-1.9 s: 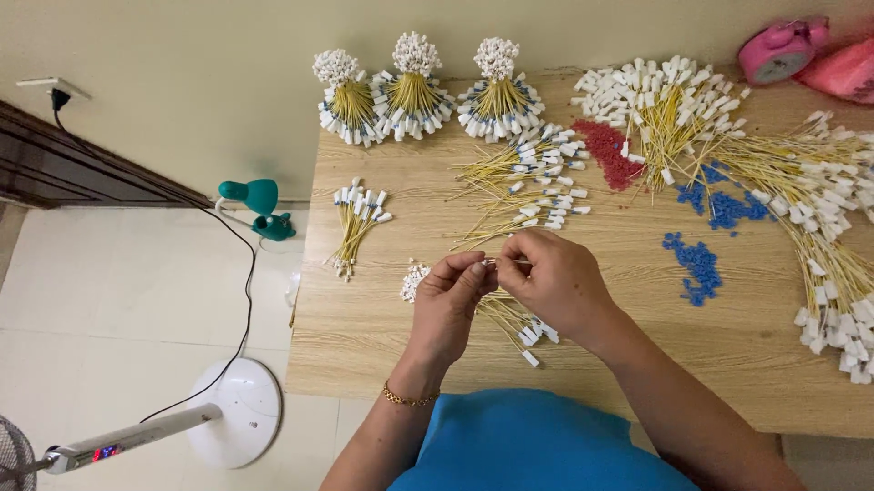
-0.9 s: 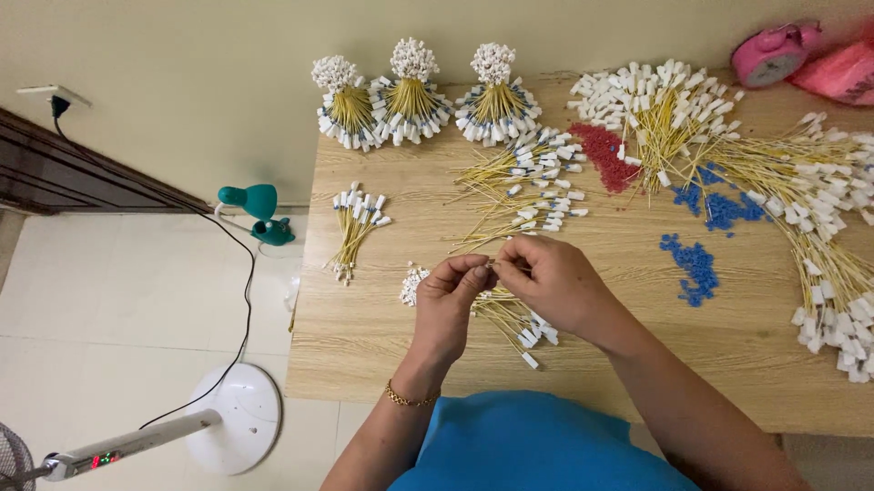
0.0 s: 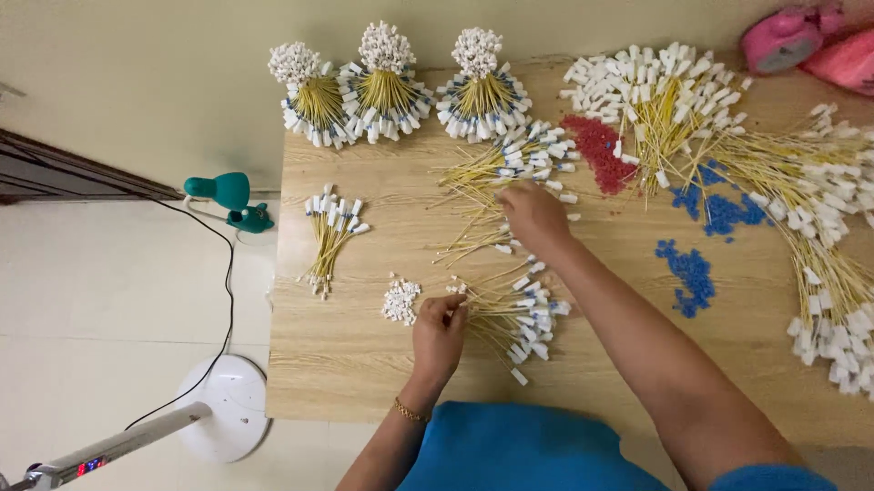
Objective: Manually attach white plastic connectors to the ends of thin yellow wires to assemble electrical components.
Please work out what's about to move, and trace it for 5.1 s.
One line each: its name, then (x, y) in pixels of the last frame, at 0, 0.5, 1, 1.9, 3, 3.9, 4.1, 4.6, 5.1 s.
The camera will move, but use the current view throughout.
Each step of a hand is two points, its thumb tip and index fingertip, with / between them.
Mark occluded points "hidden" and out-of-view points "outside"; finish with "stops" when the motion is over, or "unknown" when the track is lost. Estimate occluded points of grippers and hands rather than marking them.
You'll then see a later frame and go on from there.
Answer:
thin yellow wire with white plug: hidden (475, 205) (499, 250) (483, 298) (486, 306) (492, 279) (485, 287) (502, 306) (501, 309)
small white plastic connector: hidden hidden hidden hidden hidden hidden (458, 287) (468, 299) (469, 302)
left hand: (461, 309)/(462, 299) (448, 275)/(442, 260) (473, 263)/(471, 257) (460, 303)/(461, 296) (456, 308)/(459, 309) (421, 265)/(418, 265) (445, 280)/(445, 274) (454, 304)/(461, 290) (457, 306)/(466, 298)
right hand: (499, 207)/(502, 208) (505, 193)/(498, 189) (527, 264)/(523, 245) (470, 310)/(468, 294) (490, 313)/(495, 310) (492, 281)/(496, 284) (489, 292)/(495, 292) (481, 318)/(493, 313) (482, 321)/(494, 314)

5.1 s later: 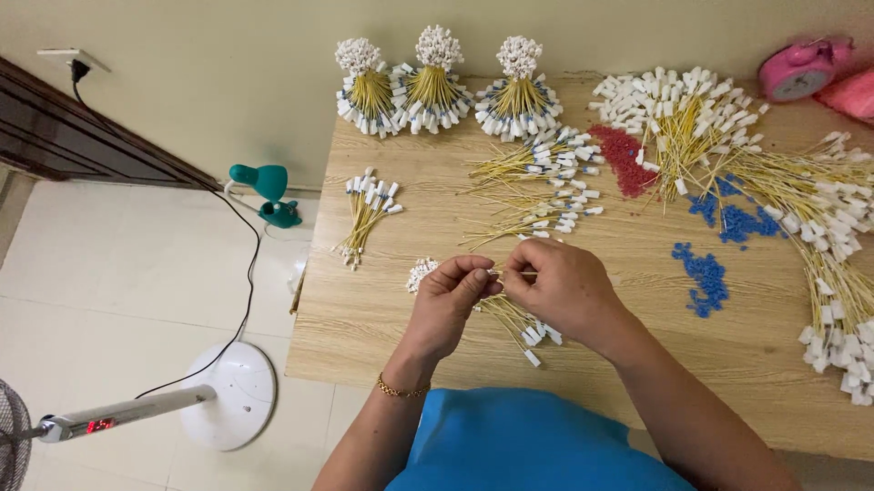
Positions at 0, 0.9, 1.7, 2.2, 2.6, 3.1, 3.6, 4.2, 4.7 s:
thin yellow wire with white plug: (522, 274) (525, 275) (511, 269) (514, 270) (508, 271) (515, 270) (509, 290) hidden hidden
thin yellow wire with white plug: hidden hidden hidden hidden hidden hidden hidden (512, 244) (533, 246)
left hand: (480, 274)/(488, 267) (480, 272)/(489, 265) (480, 270)/(488, 264) (481, 270)/(488, 261) (481, 274)/(487, 265) (484, 277)/(488, 271) (490, 292)/(495, 288) (480, 296)/(479, 286) (530, 250)/(532, 236)
right hand: (506, 278)/(517, 275) (507, 278)/(519, 274) (508, 272)/(515, 275) (505, 276)/(512, 276) (506, 272)/(506, 276) (501, 273)/(504, 280) (513, 287)/(518, 286) (550, 246)/(553, 237) (558, 256)/(560, 239)

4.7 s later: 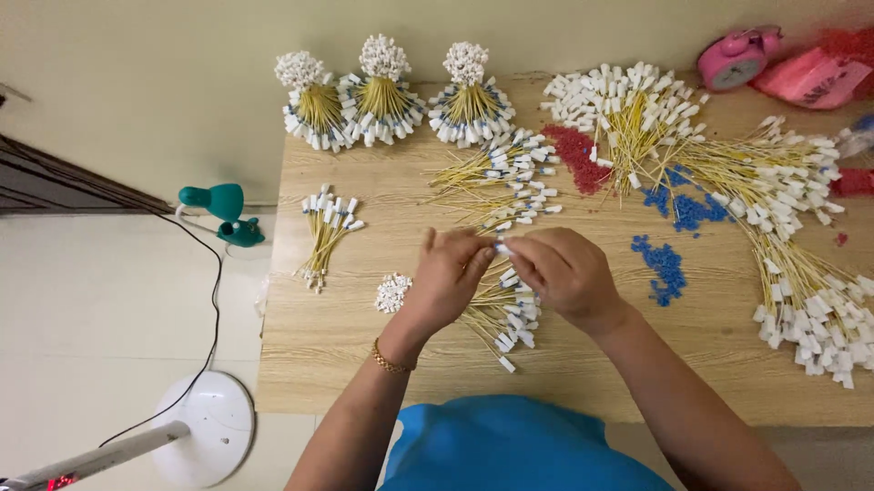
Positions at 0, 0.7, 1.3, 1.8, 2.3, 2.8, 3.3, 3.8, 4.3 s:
thin yellow wire with white plug: (489, 247) (489, 262) (478, 262) (473, 264) (470, 272) (483, 279) (480, 262) (489, 271) (496, 275)
left hand: (487, 251)/(489, 237) (446, 279)/(453, 281) (448, 270)/(459, 266) (450, 270)/(455, 263) (438, 277)/(443, 273) (400, 273)/(391, 272) (420, 256)/(423, 255) (449, 274)/(455, 262) (456, 276)/(462, 264)
right hand: (513, 255)/(512, 239) (534, 247)/(536, 228) (477, 269)/(481, 271) (477, 270)/(478, 273) (474, 278)/(482, 278) (487, 284)/(490, 286) (481, 265)/(485, 269) (479, 274)/(484, 274) (475, 281)/(488, 273)

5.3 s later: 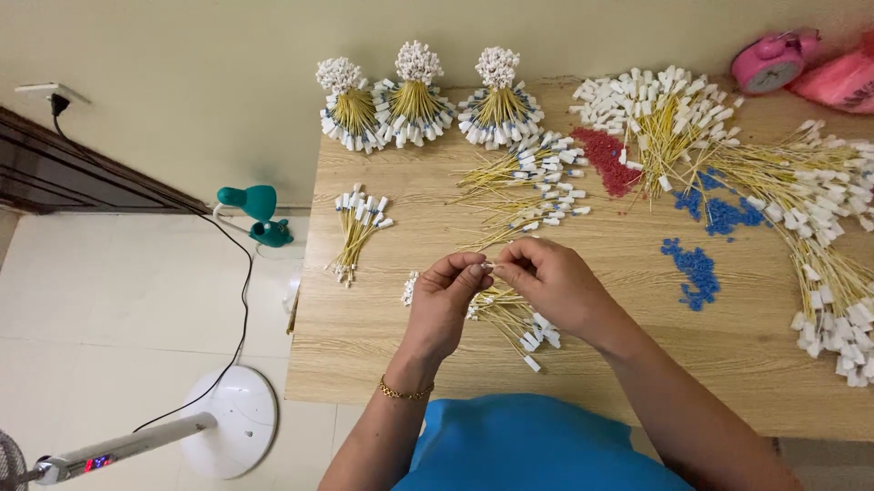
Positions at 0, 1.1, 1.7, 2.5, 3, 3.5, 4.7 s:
thin yellow wire with white plug: hidden hidden hidden (489, 244) (490, 232) (520, 248) (491, 266)
left hand: (478, 269)/(483, 261) (474, 261)/(478, 255) (481, 266)/(485, 260) (471, 294)/(471, 285) (481, 246)/(470, 220) (479, 267)/(478, 266) (464, 272)/(469, 259)
right hand: (499, 270)/(502, 269) (497, 264)/(503, 257) (502, 271)/(506, 263) (528, 243)/(529, 240) (518, 233)/(525, 229) (564, 246)/(574, 236) (491, 271)/(492, 270)

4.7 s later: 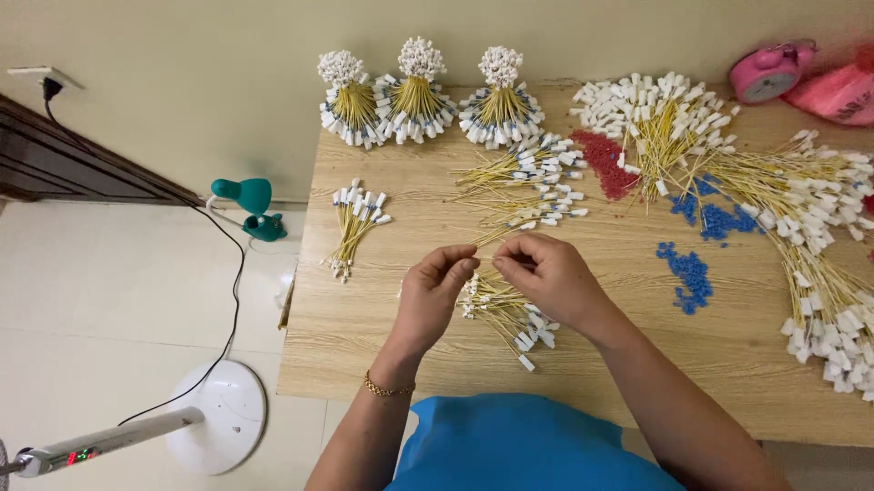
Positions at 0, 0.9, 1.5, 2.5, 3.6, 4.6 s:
thin yellow wire with white plug: (497, 258) (500, 277) (508, 287) (507, 268) (523, 277) (524, 273)
left hand: (469, 263)/(474, 251) (481, 281)/(484, 287) (409, 277)/(405, 275) (470, 265)/(476, 258) (475, 270)/(481, 260) (481, 272)/(488, 264)
right hand: (497, 263)/(498, 262) (504, 282)/(509, 282) (507, 289)/(512, 295) (507, 272)/(510, 277) (505, 279)/(520, 273) (505, 275)/(515, 269)

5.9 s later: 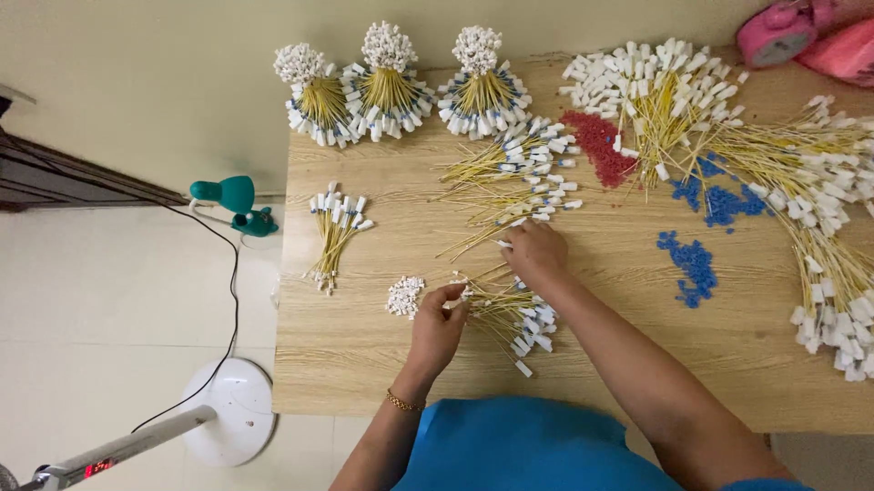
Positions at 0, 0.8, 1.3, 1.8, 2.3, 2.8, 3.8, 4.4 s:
thin yellow wire with white plug: hidden (511, 268) (489, 289) (492, 286) (497, 300) (501, 298) (498, 291) (504, 305)
small white plastic connector: hidden hidden hidden hidden hidden hidden (466, 283) (476, 298)
left hand: (465, 304)/(462, 290) (461, 280)/(465, 285) (458, 293)/(473, 283) (465, 292)/(474, 283) (469, 303)/(474, 307) (397, 284)/(395, 278) (458, 288)/(469, 273) (466, 304)/(470, 291)
right hand: (502, 251)/(509, 239) (574, 272)/(584, 250) (493, 299)/(498, 296) (495, 294)/(496, 295) (492, 309)/(496, 309) (504, 300)/(510, 304) (501, 294)/(506, 300) (499, 312)/(510, 311)

